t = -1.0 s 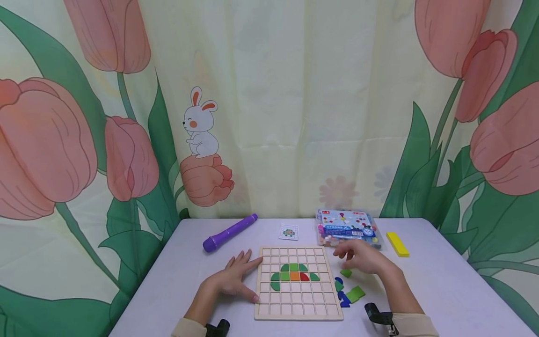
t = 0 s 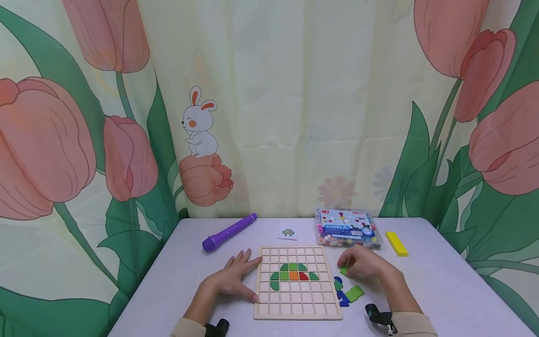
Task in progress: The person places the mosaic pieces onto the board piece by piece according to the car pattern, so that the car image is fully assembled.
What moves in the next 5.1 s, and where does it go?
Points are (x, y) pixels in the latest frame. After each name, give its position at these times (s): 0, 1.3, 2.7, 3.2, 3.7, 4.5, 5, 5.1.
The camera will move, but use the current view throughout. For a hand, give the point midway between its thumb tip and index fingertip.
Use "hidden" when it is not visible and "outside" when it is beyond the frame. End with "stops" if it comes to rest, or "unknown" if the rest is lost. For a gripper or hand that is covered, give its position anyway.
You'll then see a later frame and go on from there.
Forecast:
light green square tile: (344, 271) (329, 255) (297, 263) (289, 272) (285, 280) (284, 284) stops
right hand: (345, 273) (331, 257) (299, 266) (290, 275) (287, 285) (285, 290) stops

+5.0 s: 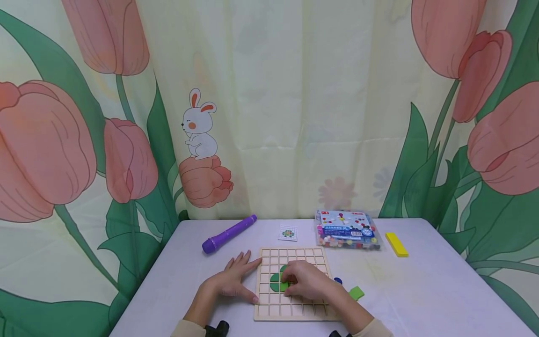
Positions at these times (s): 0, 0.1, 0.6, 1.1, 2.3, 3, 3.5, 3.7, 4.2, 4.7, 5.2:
light green square tile: (357, 292) (357, 292) (357, 292) (357, 292) (357, 292) (356, 292) (356, 290) (354, 288) (351, 279) (350, 279) (348, 274)
right hand: (283, 292) (284, 292) (286, 288) (303, 269) (346, 276) (358, 289) (358, 290) (357, 288) (353, 283) (352, 282) (348, 273)

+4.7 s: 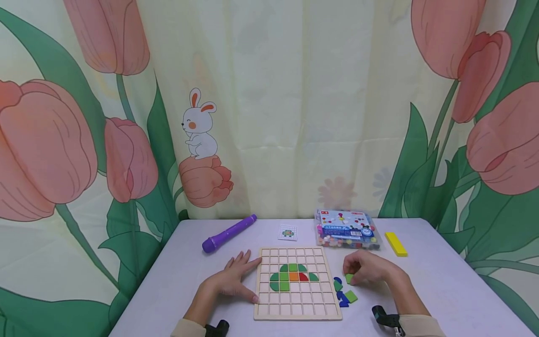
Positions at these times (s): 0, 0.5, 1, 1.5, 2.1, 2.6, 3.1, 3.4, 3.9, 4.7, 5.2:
light green square tile: (349, 278) (347, 274) (334, 258) (322, 253) (310, 258) (300, 272) (295, 281) (296, 284) stops
right hand: (351, 281) (347, 273) (335, 255) (325, 254) (314, 262) (303, 275) (300, 285) (299, 288) (299, 290) stops

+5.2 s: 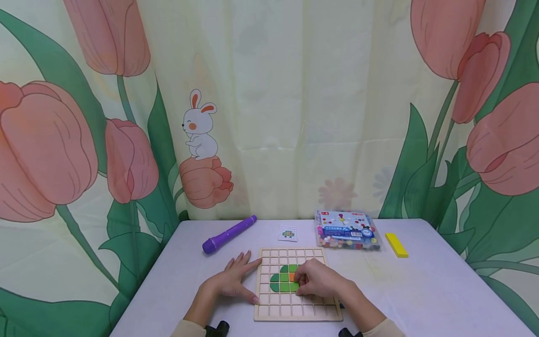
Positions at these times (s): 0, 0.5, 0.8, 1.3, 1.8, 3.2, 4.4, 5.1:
light green square tile: (351, 297) (351, 297) (351, 297) (351, 297) (351, 297) (351, 296) (348, 282) (339, 268)
right hand: (297, 293) (299, 287) (306, 274) (321, 264) (334, 267) (352, 297) (352, 283) (341, 267)

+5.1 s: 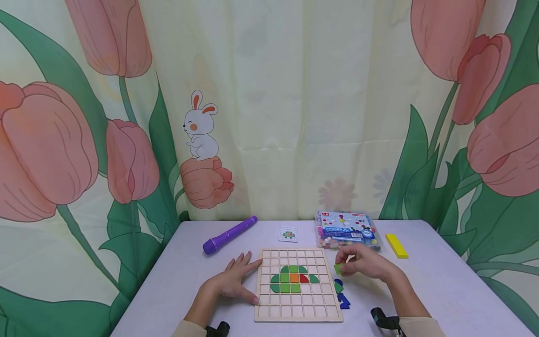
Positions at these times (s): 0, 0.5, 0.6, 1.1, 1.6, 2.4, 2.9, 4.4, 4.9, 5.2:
light green square tile: (339, 269) (333, 260) (333, 259) (327, 257) (319, 262) (309, 276) (306, 282) (304, 288) stops
right hand: (341, 268) (335, 260) (335, 259) (329, 258) (322, 265) (311, 279) (309, 286) (307, 290) (307, 291) (309, 285)

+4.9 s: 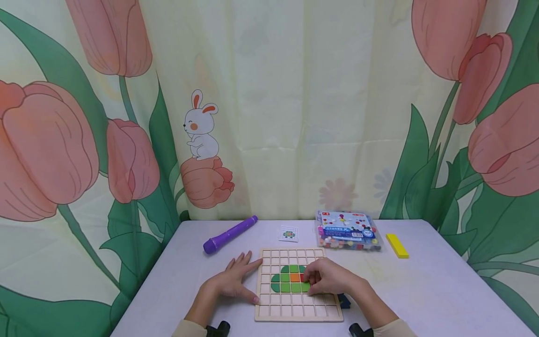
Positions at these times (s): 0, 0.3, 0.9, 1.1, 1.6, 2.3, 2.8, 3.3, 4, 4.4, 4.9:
dark green quarter-circle tile: (339, 289) (339, 289) (339, 289) (339, 289) (339, 289) (338, 287) (338, 286) (339, 285) (340, 285) (340, 285) (333, 273)
right hand: (308, 291) (309, 284) (323, 270) (326, 269) (334, 279) (342, 288) (343, 289) (344, 289) (344, 289) (344, 288) (335, 272)

